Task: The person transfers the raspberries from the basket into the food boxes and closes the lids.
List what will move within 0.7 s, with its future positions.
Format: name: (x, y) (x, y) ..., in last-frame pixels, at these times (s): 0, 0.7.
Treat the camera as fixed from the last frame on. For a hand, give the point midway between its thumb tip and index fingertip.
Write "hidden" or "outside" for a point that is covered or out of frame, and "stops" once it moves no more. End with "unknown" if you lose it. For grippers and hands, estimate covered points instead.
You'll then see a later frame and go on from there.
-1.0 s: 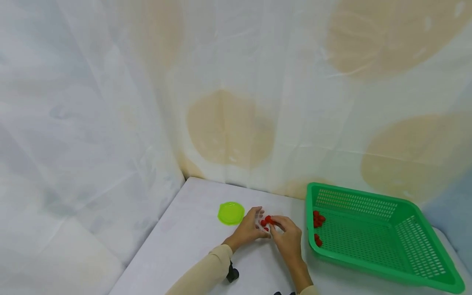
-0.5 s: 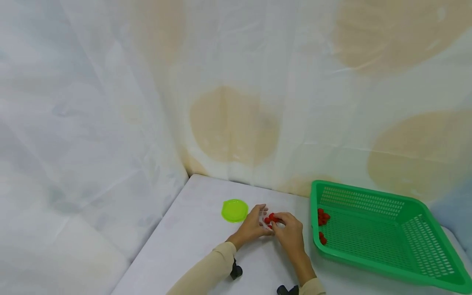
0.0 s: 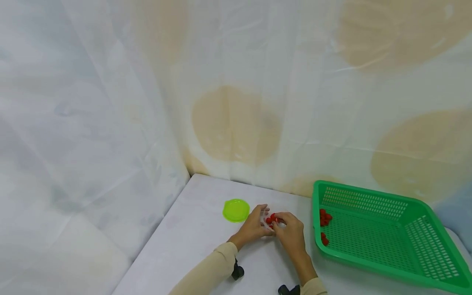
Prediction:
right hand: (274, 219) (297, 194)

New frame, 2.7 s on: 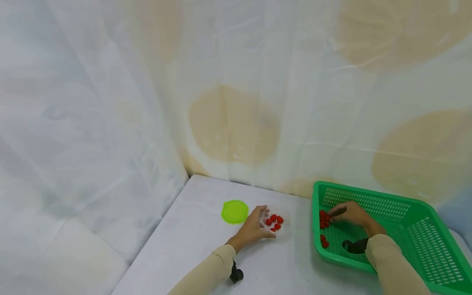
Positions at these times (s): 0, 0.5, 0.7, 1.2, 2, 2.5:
red raspberry: (328, 218) (329, 215) (330, 214) (331, 215) (330, 213) (328, 204)
right hand: (329, 217) (330, 214) (330, 213) (331, 214) (330, 213) (329, 204)

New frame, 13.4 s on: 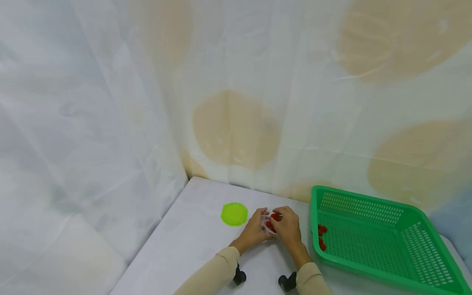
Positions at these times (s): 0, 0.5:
right hand: (271, 214) (278, 201)

